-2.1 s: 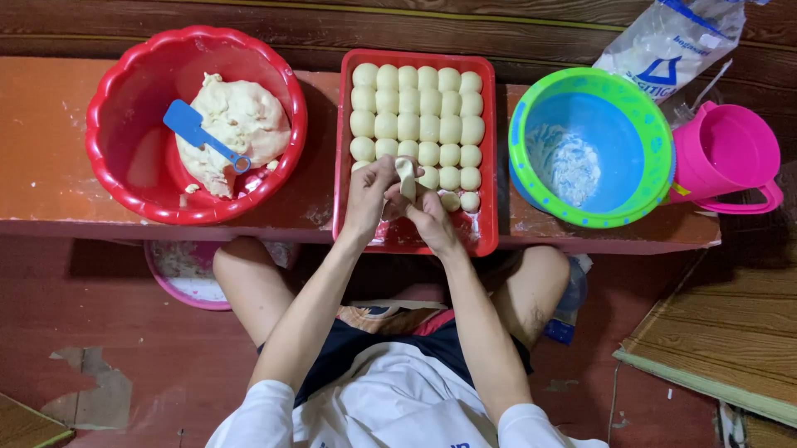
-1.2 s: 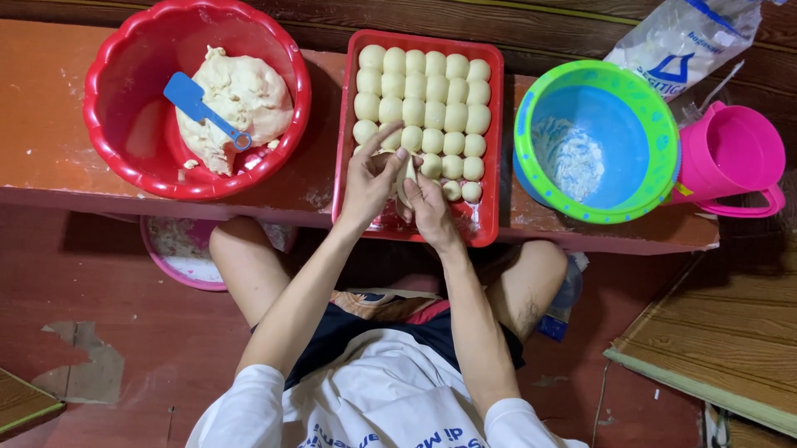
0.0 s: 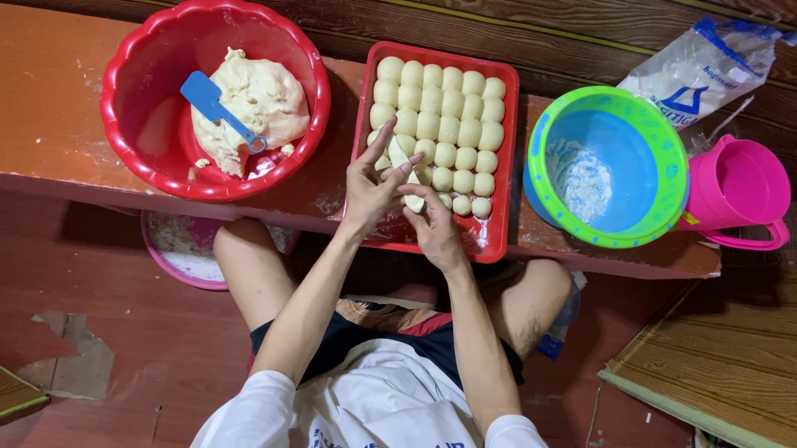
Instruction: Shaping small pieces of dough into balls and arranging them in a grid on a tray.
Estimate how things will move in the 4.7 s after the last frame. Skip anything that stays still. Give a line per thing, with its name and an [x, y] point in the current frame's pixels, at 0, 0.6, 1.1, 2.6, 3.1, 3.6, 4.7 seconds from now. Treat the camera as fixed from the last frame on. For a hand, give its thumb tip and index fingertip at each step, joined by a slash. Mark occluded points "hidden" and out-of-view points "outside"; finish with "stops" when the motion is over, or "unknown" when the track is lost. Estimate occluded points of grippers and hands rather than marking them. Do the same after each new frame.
small piece of dough: [407, 178] [423, 203] [428, 201] [417, 199] [422, 199] [384, 181] hidden
left hand: [406, 167]/[389, 123] [413, 166]/[414, 139] [439, 207]/[446, 176] [419, 173]/[428, 207] [416, 174]/[436, 169] [387, 170]/[392, 198] [407, 192]/[412, 108]
right hand: [400, 210]/[397, 187] [417, 202]/[414, 190] [427, 198]/[443, 183] [410, 205]/[429, 206] [419, 199]/[417, 186] [439, 195]/[436, 188] [421, 211]/[449, 162]

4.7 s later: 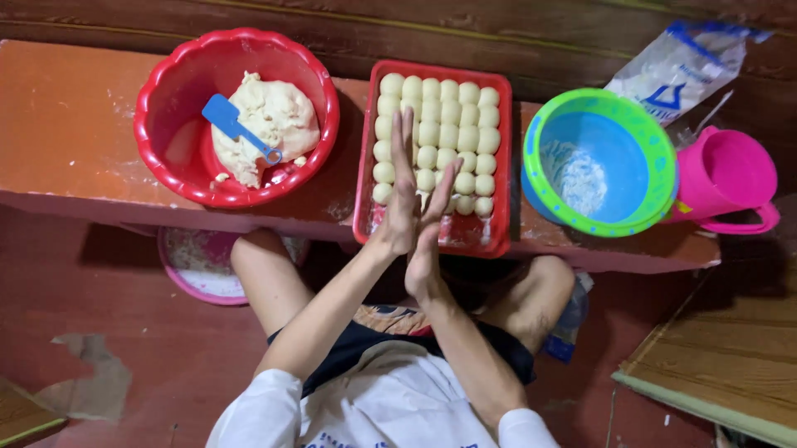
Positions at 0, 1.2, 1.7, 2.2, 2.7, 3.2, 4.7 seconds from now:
small piece of dough: hidden hidden hidden [425, 275] [408, 289] [381, 288] hidden
left hand: [401, 189]/[402, 120] [399, 196]/[416, 147] [388, 219]/[425, 183] [347, 266]/[403, 191] [321, 259]/[396, 193] [307, 237]/[374, 186] [290, 245]/[358, 192]
right hand: [414, 206]/[437, 162] [424, 284]/[435, 185] [418, 284]/[420, 186] [410, 277]/[439, 182] [405, 320]/[416, 240] [334, 349]/[332, 278] [309, 375]/[298, 291]

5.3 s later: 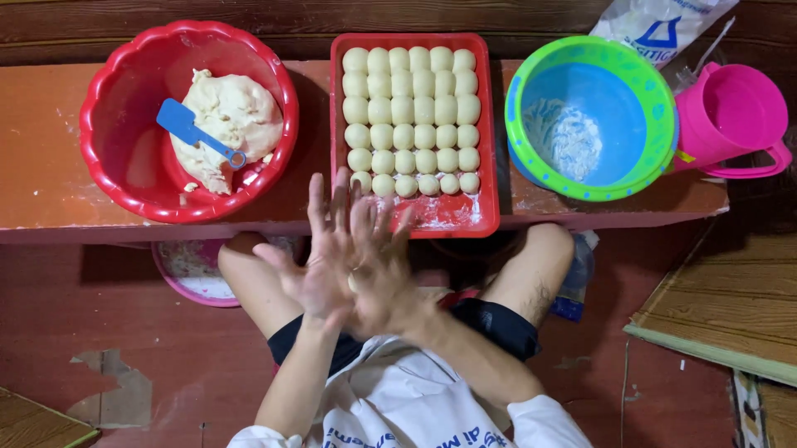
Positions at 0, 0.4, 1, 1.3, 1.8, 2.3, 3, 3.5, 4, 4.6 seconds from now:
small piece of dough: [355, 281] [360, 280] [377, 268] [386, 263] [472, 284] hidden hidden hidden [428, 264] [424, 269]
left hand: [265, 253]/[329, 185] [289, 244]/[348, 183] [332, 207]/[382, 180] [381, 187]/[423, 180] [450, 197]/[493, 167] [367, 230]/[391, 165] [369, 240]/[412, 190] [376, 273]/[405, 225] [348, 219]/[410, 165] [362, 230]/[438, 181]
right hand: [333, 306]/[340, 211] [335, 342]/[330, 253] [348, 240]/[368, 178] [365, 294]/[375, 210] [421, 260]/[435, 186] [417, 289]/[416, 210] [428, 326]/[427, 220] [427, 251]/[437, 169] [413, 284]/[431, 194] [409, 270]/[427, 178]

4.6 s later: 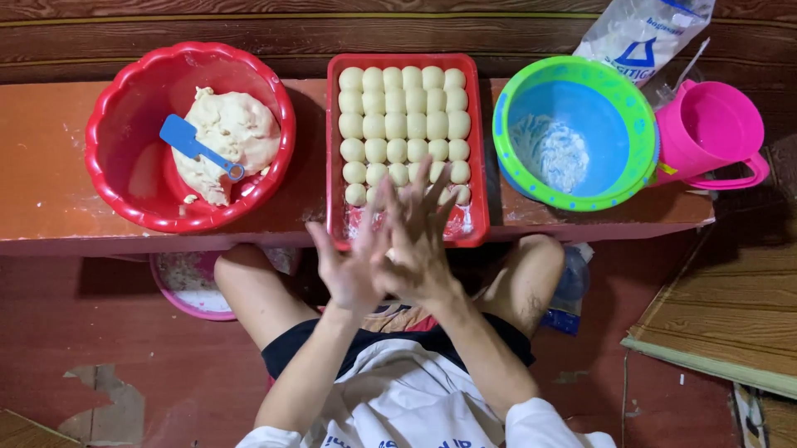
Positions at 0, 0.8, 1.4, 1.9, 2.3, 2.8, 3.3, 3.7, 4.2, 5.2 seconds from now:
small piece of dough: [375, 267] [368, 273] [368, 269] [347, 234] [335, 214] [343, 210] [343, 214] [343, 215] [342, 218] [331, 202]
left hand: [316, 231]/[389, 186] [307, 235]/[365, 179] [292, 237]/[352, 182] [305, 189]/[311, 188] [352, 190]/[354, 186] [361, 192]/[364, 188] [362, 195]/[365, 190] [360, 197]/[360, 191] [360, 199]/[362, 194] [322, 181]/[343, 178]
right hand: [359, 267]/[376, 182] [339, 328]/[339, 242] [355, 272]/[365, 190] [544, 135]/[536, 130] [540, 179]/[538, 135] [537, 161]/[541, 163] [549, 148]/[546, 146] [527, 138]/[527, 131] [425, 247]/[434, 234] [358, 239]/[369, 240]

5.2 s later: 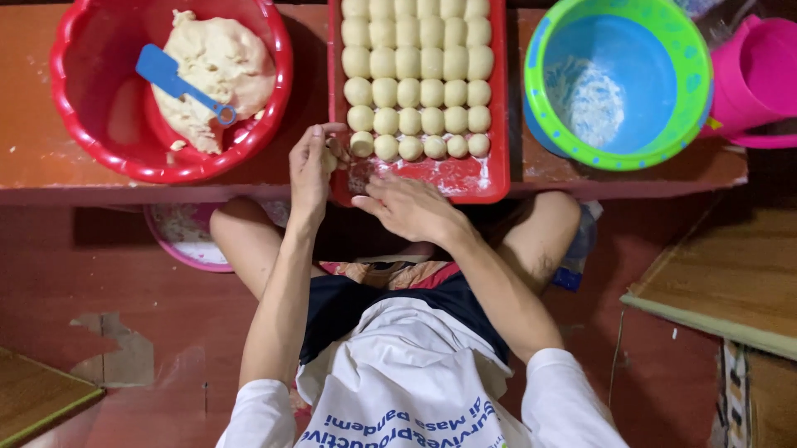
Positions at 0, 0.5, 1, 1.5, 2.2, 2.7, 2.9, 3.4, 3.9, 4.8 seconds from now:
small piece of dough: [331, 156] [345, 161] [365, 166] [392, 173] [381, 170] [375, 168] [394, 173] [449, 178] [448, 181] [444, 184]
left hand: [321, 131]/[345, 128] [329, 128]/[345, 112] [346, 122]/[383, 80] [315, 132]/[375, 66] [343, 145]/[406, 121] [334, 122]/[382, 103] [323, 129]/[375, 103] [379, 147]/[370, 122] [389, 154]/[381, 133] [388, 157]/[379, 137]
right hand: [362, 198]/[373, 198] [438, 158]/[439, 150] [400, 144]/[392, 72] [402, 138]/[407, 43] [356, 181]/[359, 89] [390, 144]/[377, 129] [389, 189]/[380, 157] [445, 186]/[440, 166] [456, 182]/[473, 135] [447, 185]/[463, 130]

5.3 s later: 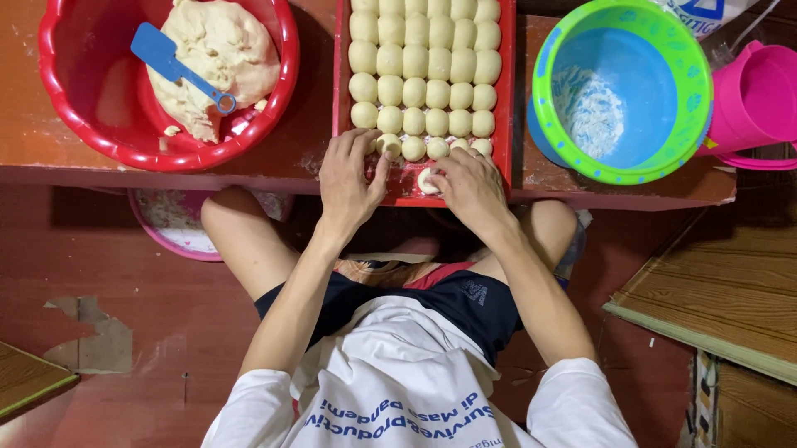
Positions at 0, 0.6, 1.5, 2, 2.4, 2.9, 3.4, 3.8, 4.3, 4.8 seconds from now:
small piece of dough: [428, 180] [428, 176] [428, 176] [431, 178] [424, 175] [407, 162] [447, 174] stops
left hand: [388, 152]/[381, 132] [392, 154]/[383, 136] [388, 149]/[383, 133] [389, 150]/[385, 138] [403, 163]/[396, 139] [408, 170]/[412, 158] [407, 158]/[407, 149] [404, 159]/[408, 152] [405, 160]/[410, 156] [408, 167]/[411, 158]
right hand: [432, 178]/[437, 174] [442, 210]/[419, 183] [436, 194]/[421, 188] [440, 182]/[449, 173] [432, 177]/[434, 157] [415, 172]/[420, 142] [456, 183]/[454, 173] [450, 183]/[449, 184] [443, 192]/[441, 189] [456, 181]/[470, 189]

